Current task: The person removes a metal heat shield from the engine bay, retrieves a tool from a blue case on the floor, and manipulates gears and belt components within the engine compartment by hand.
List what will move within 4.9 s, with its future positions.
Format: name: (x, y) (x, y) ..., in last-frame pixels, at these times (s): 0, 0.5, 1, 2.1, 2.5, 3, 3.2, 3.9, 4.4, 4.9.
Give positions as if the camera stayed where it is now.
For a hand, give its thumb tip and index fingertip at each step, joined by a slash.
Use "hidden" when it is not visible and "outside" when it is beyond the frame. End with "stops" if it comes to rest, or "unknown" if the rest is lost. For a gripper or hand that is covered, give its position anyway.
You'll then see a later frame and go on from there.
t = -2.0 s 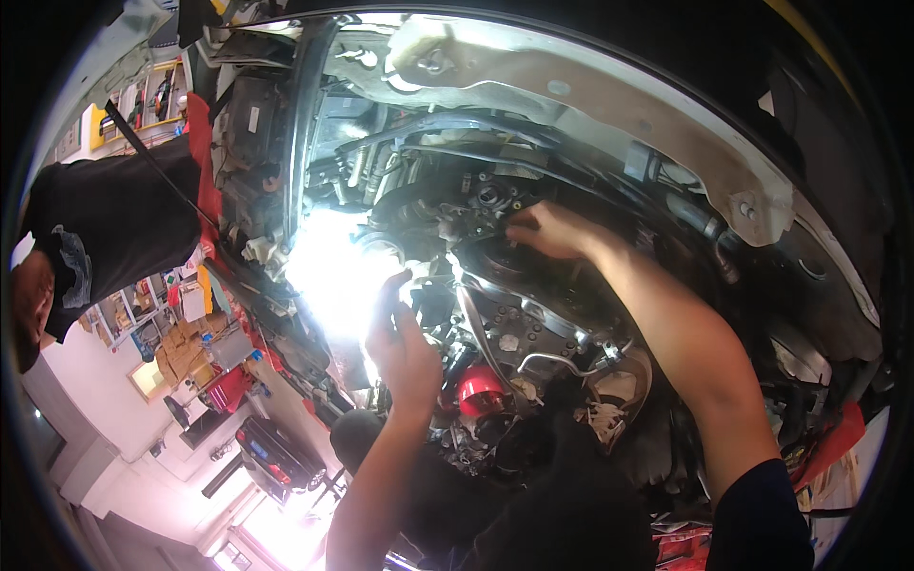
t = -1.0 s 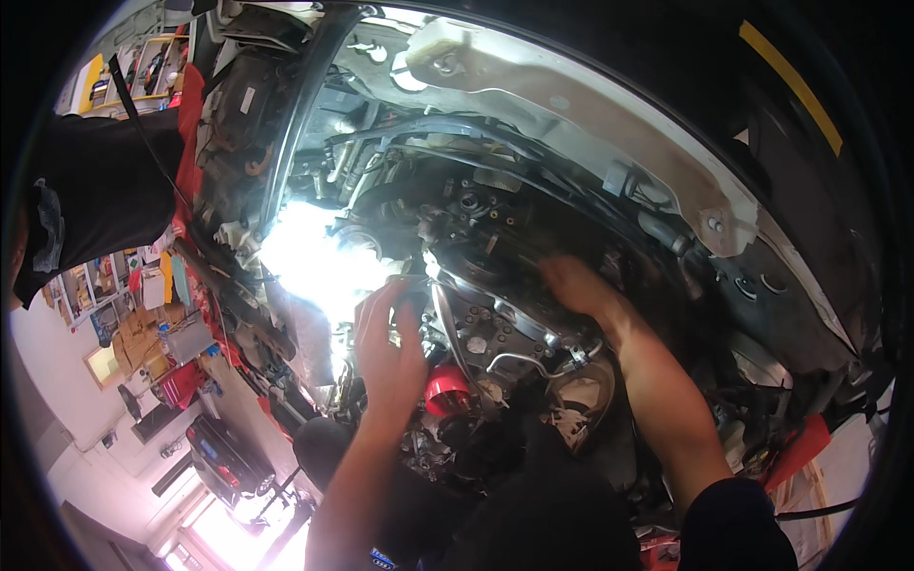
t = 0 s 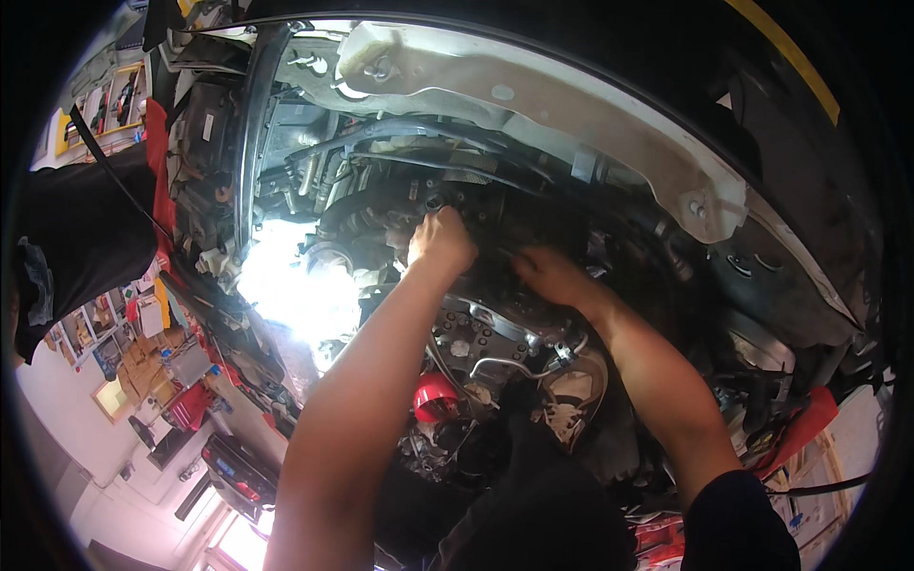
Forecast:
left hand: (461, 242)/(454, 231) (467, 247)/(459, 241) (463, 247)/(461, 240) (479, 240)/(474, 233) (458, 264)/(477, 236) (461, 243)/(473, 234) (459, 244)/(469, 233) (455, 244)/(467, 235) (454, 242)/(454, 236) (449, 248)/(453, 240)
right hand: (513, 264)/(516, 266) (513, 275)/(518, 276) (508, 276)/(515, 273) (513, 247)/(518, 246) (442, 265)/(447, 257) (418, 276)/(424, 252) (420, 273)/(427, 251) (420, 269)/(436, 253) (422, 255)/(427, 249) (417, 268)/(425, 253)

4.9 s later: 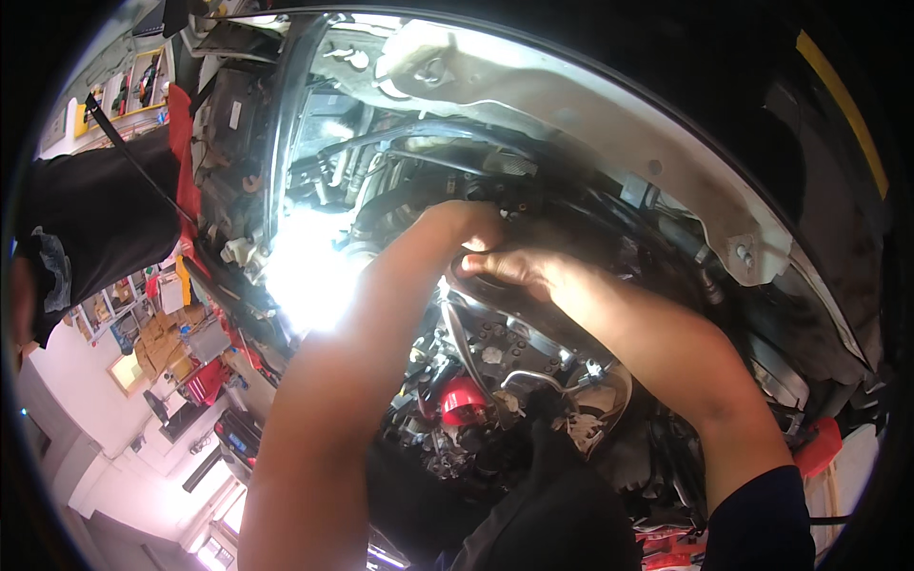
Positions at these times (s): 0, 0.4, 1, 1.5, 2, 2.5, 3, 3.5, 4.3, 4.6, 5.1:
metal floodlight work lamp with bracket: (303, 285) (303, 285) (303, 285) (303, 285) (303, 285) (303, 285) (303, 285) (303, 285) (303, 285) (312, 303) (286, 310)
left hand: (486, 250)/(490, 241) (485, 247)/(483, 250) (505, 277)/(489, 261) (518, 302)/(471, 268) (520, 300)/(479, 264) (525, 290)/(482, 265) (517, 284)/(478, 264) (460, 237)/(458, 227) (242, 368)/(226, 345) (240, 333)/(234, 296) (228, 292)/(213, 270)
right hand: (456, 272)/(462, 254) (470, 263)/(469, 261) (502, 232)/(505, 247) (493, 233)/(487, 248) (492, 234)/(494, 244) (488, 242)/(488, 250) (490, 241)/(490, 250) (490, 233)/(498, 250) (490, 231)/(509, 236) (496, 230)/(515, 234) (497, 226)/(513, 219)

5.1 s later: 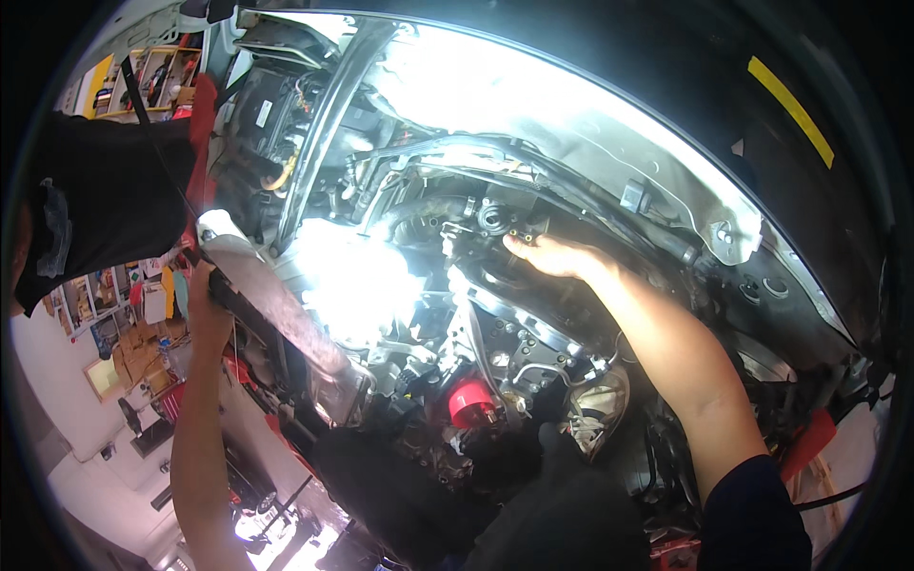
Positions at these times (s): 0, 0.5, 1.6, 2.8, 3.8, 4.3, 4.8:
metal floodlight work lamp with bracket: (293, 307) (387, 194) (411, 190) stops
left hand: (233, 284)/(222, 259) (295, 204)/(295, 162) (518, 320)/(517, 282) (521, 299)/(513, 291) (512, 290)/(510, 285) (341, 380)/(340, 363) (289, 349)/(297, 352)
right hand: (506, 236)/(516, 236) (539, 246)/(532, 249) (532, 274)/(519, 268) (497, 262)/(499, 267) (485, 269)/(487, 270) (480, 267)/(486, 255) (503, 266)/(503, 265)

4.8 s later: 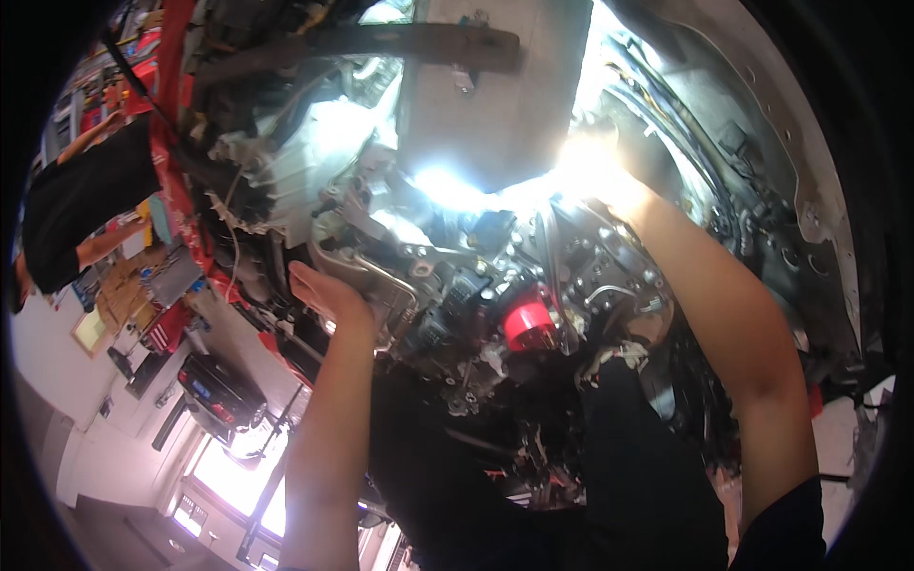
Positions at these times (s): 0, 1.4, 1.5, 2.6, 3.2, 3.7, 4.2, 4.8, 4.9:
left hand: (290, 267)/(296, 267) (299, 265)/(298, 255) (301, 262)/(299, 253) (294, 266)/(292, 254) (305, 264)/(303, 250) (295, 261)/(297, 246) (293, 256)/(299, 243) (301, 248)/(300, 241) (289, 251)/(290, 243)
right hand: (552, 169)/(547, 168) (551, 178)/(548, 161) (550, 172)/(549, 163) (523, 174)/(524, 158) (539, 178)/(532, 149) (528, 155)/(523, 153) (563, 175)/(544, 147) (643, 164)/(642, 187) (686, 199)/(692, 230)

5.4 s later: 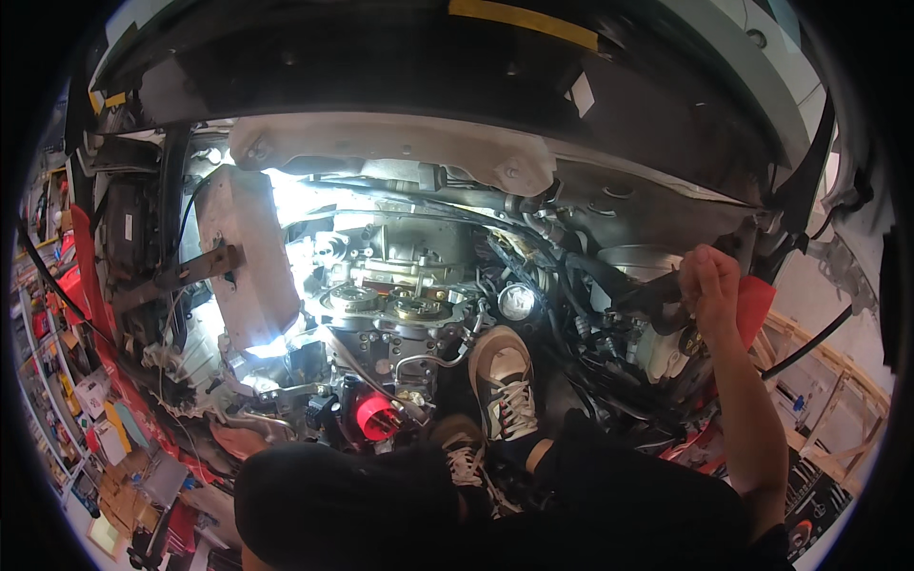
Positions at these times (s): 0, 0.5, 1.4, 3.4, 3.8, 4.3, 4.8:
left hand: (208, 418)/(213, 416) (206, 426)/(207, 432) (204, 447)/(190, 449) (201, 440)/(201, 438) (204, 435)/(203, 431) stops
right hand: (696, 250)/(696, 286) (712, 270)/(703, 285) (730, 289)/(736, 270) (714, 263)/(705, 275) (719, 265)/(707, 272) (712, 262)/(701, 270) (717, 256)/(713, 252)

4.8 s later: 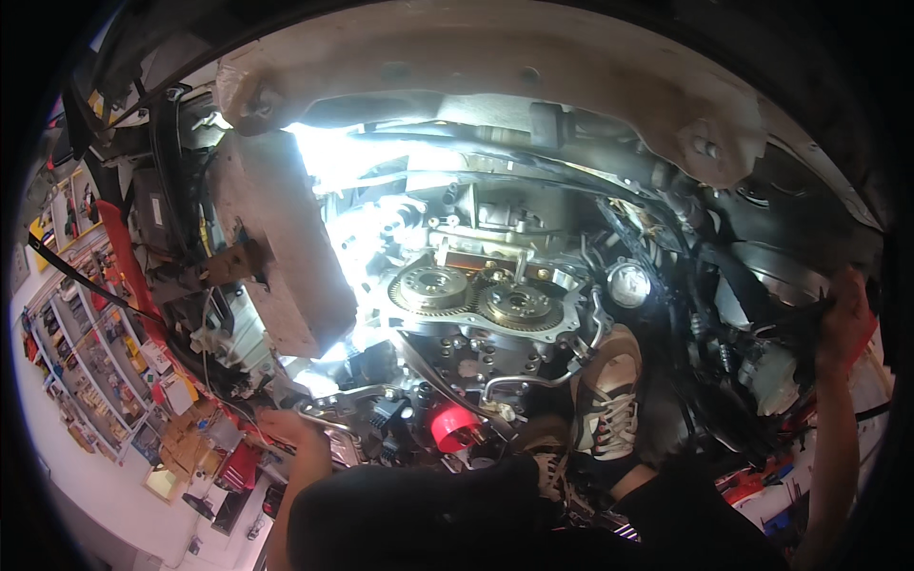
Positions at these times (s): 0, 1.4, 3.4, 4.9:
right hand: (842, 279)/(837, 270) (841, 255)/(830, 268) unknown

